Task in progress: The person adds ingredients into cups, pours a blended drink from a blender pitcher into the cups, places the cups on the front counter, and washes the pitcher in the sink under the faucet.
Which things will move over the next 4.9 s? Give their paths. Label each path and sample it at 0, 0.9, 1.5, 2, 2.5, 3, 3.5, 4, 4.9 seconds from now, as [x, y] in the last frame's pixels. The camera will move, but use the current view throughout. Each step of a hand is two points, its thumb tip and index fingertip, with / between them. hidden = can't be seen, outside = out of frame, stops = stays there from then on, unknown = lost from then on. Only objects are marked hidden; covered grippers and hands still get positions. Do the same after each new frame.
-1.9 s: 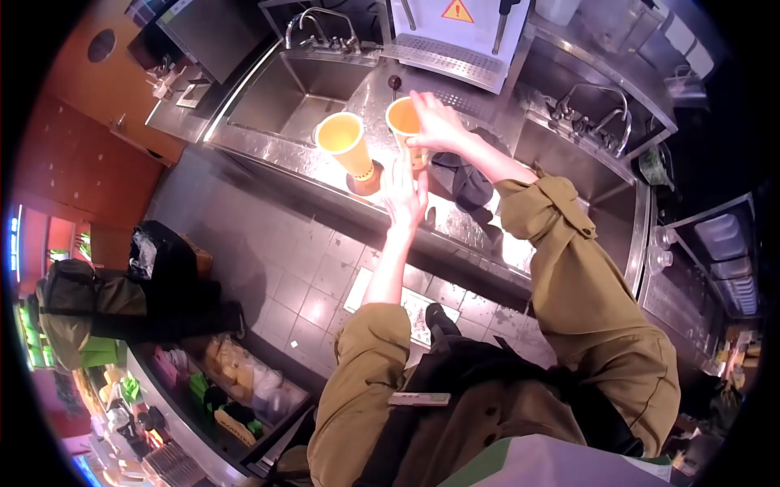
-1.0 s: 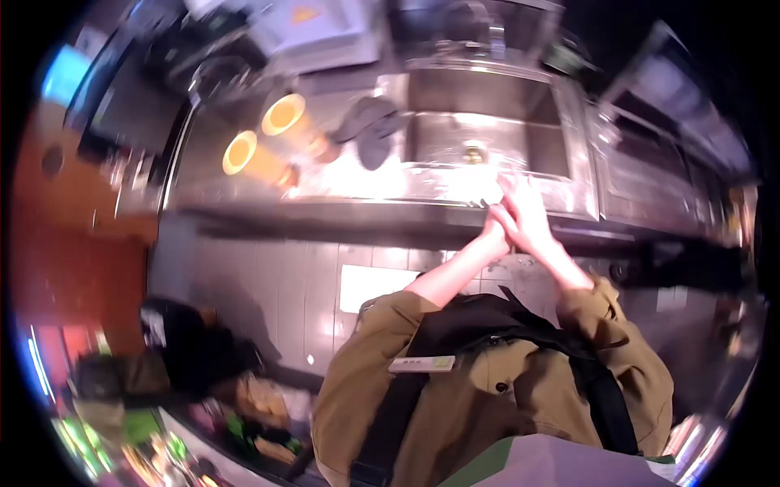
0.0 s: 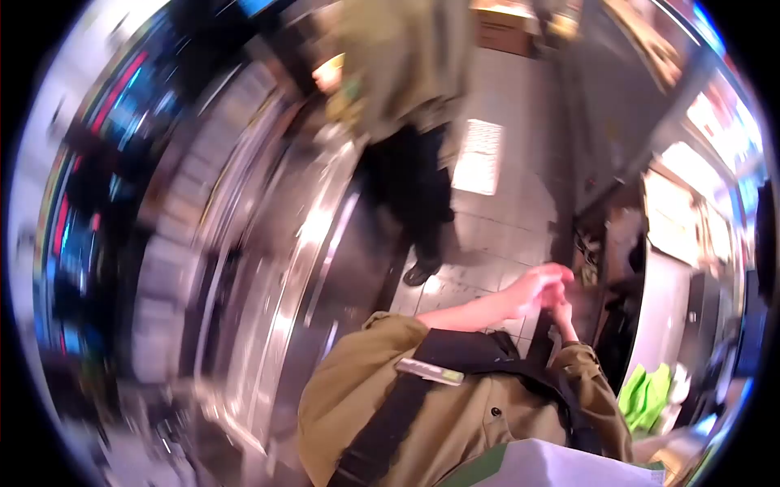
tall yellow paper cup: hidden outside outside outside outside [408, 3] stops
left hand: [561, 276]/[572, 278] outside outside outside outside [413, 4]/[411, 4] outside outside outside
right hand: [553, 294]/[551, 297] [543, 38]/[541, 41] [498, 8]/[498, 10] outside outside outside outside outside [372, 10]/[366, 13]

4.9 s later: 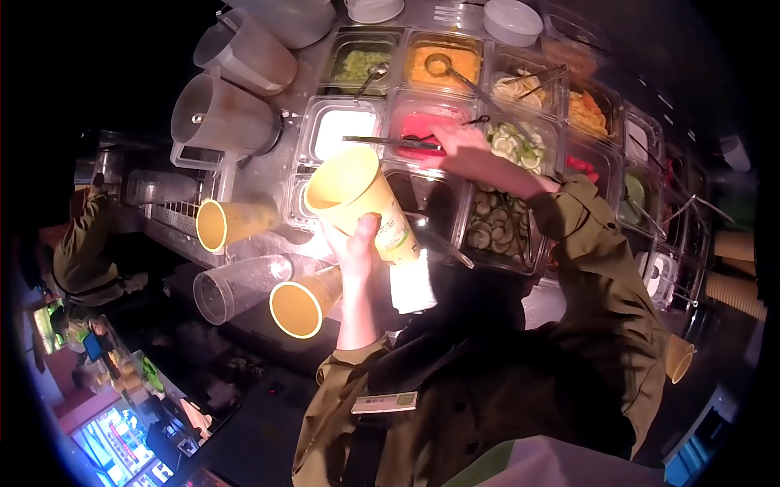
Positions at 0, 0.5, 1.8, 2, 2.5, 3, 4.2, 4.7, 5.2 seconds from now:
tall yellow paper cup: [363, 205] [350, 217] [301, 211] [299, 206] [294, 196] [290, 186] [190, 322] [109, 169] [201, 94]
long-handled metal ladle: [390, 142] [390, 142] [390, 142] [390, 142] [335, 127] [290, 132] [332, 106] stops
deep round metal ladle: hidden hidden hidden hidden hidden hidden [87, 108] [119, 62] [78, 88]
left hand: [370, 215]/[340, 183] [316, 206]/[324, 183] [349, 207]/[279, 205] unknown
right hand: [430, 155]/[437, 133] [440, 139]/[437, 132] [474, 138]/[464, 131] [416, 116]/[409, 106] [399, 102]/[412, 96] [418, 75]/[422, 67] [337, 92]/[345, 75] [213, 27]/[226, 27] [192, 28]/[208, 19]

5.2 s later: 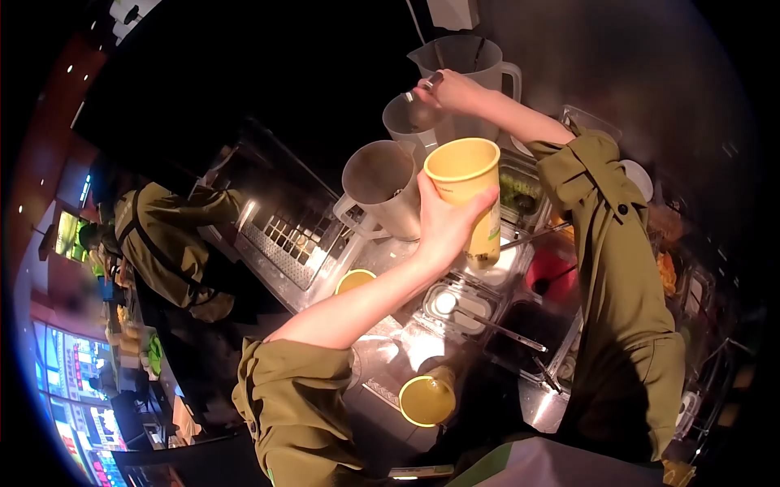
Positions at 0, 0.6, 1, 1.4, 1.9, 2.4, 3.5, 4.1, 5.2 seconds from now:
tall yellow paper cup: [469, 195] [464, 173] [465, 156] [456, 143] [488, 182] hidden [607, 478] stops
deep round metal ladle: [425, 102] [439, 103] [474, 79] [605, 222] [461, 111] hidden hidden hidden hidden
left hand: [492, 191]/[447, 167] [482, 162]/[441, 142] [480, 140]/[443, 129] [476, 140]/[434, 118] [514, 188]/[463, 156] unknown
right hand: [416, 94]/[429, 93] [445, 60]/[453, 81] [498, 59]/[497, 67] [552, 176]/[536, 157] [432, 83]/[451, 95] unknown

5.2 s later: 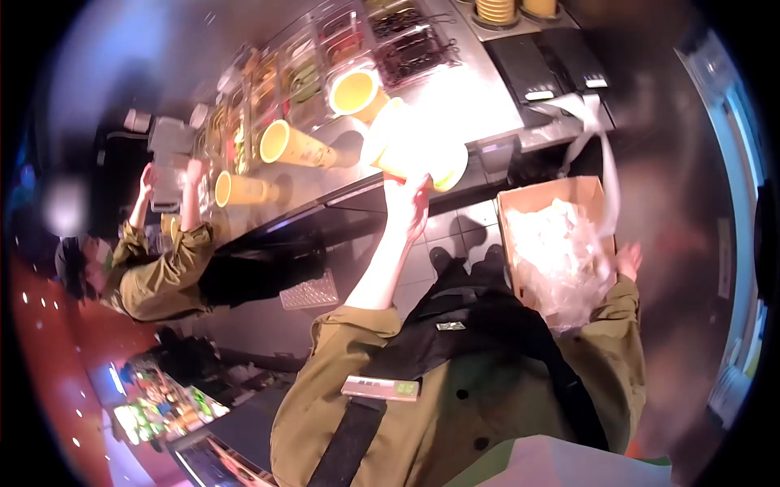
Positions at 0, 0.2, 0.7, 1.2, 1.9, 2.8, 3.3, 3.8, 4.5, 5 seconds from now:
tall yellow paper cup: [362, 97] [362, 97] [362, 104] [317, 127] [240, 197] hidden hidden hidden hidden hidden
short yellow paper cup: [414, 149] [362, 186] [279, 328] [264, 348] [210, 372] [172, 365] [154, 325] [146, 304] [146, 267] [147, 263]
left hand: [424, 174]/[398, 144] [368, 213]/[352, 190] [286, 334]/[276, 323] [265, 353]/[260, 350] [211, 370]/[210, 373] [171, 363]/[171, 367] [156, 328]/[153, 328] [144, 308]/[143, 303] [144, 281]/[145, 278] [139, 286]/[139, 283]
right hand: [625, 236]/[632, 234] [597, 183]/[607, 173] [373, 137]/[386, 104] [359, 161]/[364, 150] [238, 286]/[236, 278] [173, 366]/[167, 354] [153, 333]/[149, 323] [143, 302]/[143, 299] [146, 274]/[145, 268] [134, 276]/[133, 274]

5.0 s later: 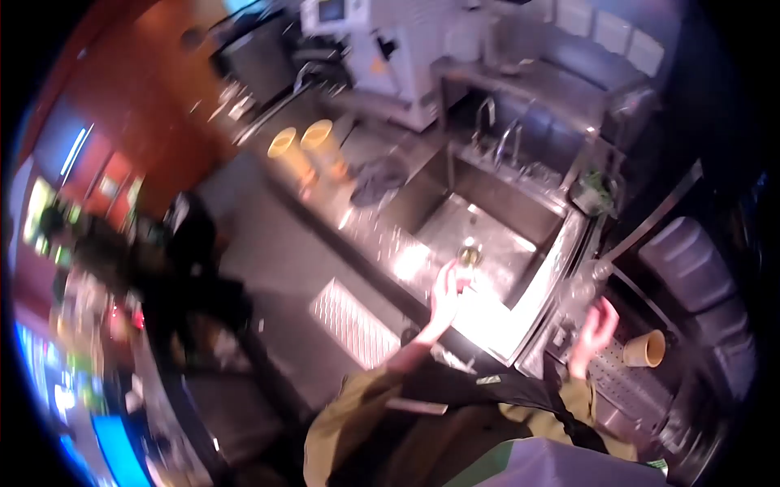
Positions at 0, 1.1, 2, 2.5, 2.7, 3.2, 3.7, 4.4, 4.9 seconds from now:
black square pitcher lid: hidden [512, 41] [583, 335] [594, 351] [595, 349] [595, 349] [595, 349] hidden hidden
clear hinged blender cover: hidden hidden hidden hidden hidden hidden hidden [234, 27] outside
left hand: [454, 275]/[456, 264] [443, 38]/[464, 27] [582, 387]/[589, 380] [610, 415]/[617, 401] [589, 452]/[599, 441] outside [406, 417]/[404, 402] [255, 76]/[252, 71] [328, 1]/outside
right hand: [596, 309]/[606, 300] [593, 173]/[607, 184] unknown

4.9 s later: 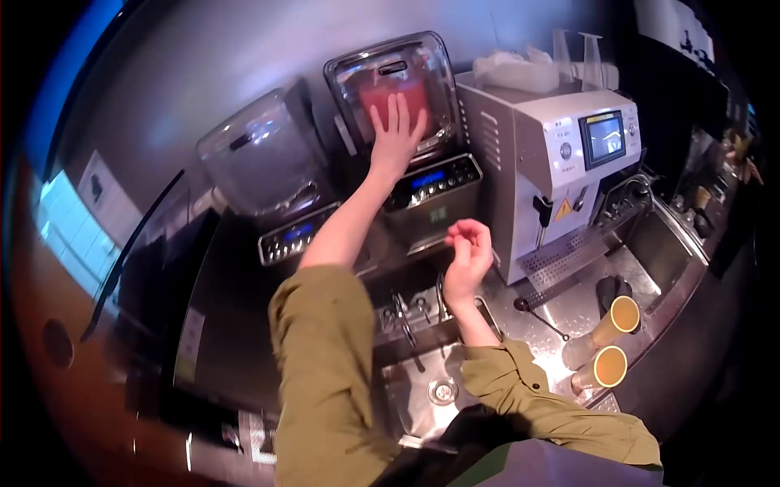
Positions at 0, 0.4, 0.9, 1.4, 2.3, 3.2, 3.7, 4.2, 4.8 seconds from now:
tall yellow paper cup: [601, 371] [601, 371] [601, 371] [601, 371] [601, 371] [524, 376] [470, 388] [477, 377] [476, 376]
clear hinged blender cover: [395, 97] [386, 4] [392, 30] hidden hidden hidden hidden hidden hidden
blender pitcher with pink drink: [396, 107] [391, 104] [439, 209] [479, 389] [647, 444] [637, 396] [521, 396] [494, 369] [490, 361]
black square pitcher lid: hidden [384, 55] [451, 145] [447, 362] [428, 407] stops
left hand: [407, 135]/[420, 104] [352, 23]/[346, 5] [356, 45]/[366, 22] [501, 401]/[500, 382] [522, 403]/[513, 380] [549, 391]/[508, 371] [476, 404]/[451, 375] [477, 386]/[463, 362] [481, 384]/[466, 361]
right hand: [457, 230]/[458, 220] [420, 72]/[428, 74] [498, 209]/[500, 198] [493, 408]/[498, 409] [632, 485]/[637, 483] [641, 436]/[646, 430] [560, 397]/[569, 395] [524, 367]/[525, 361] [527, 361]/[525, 353]

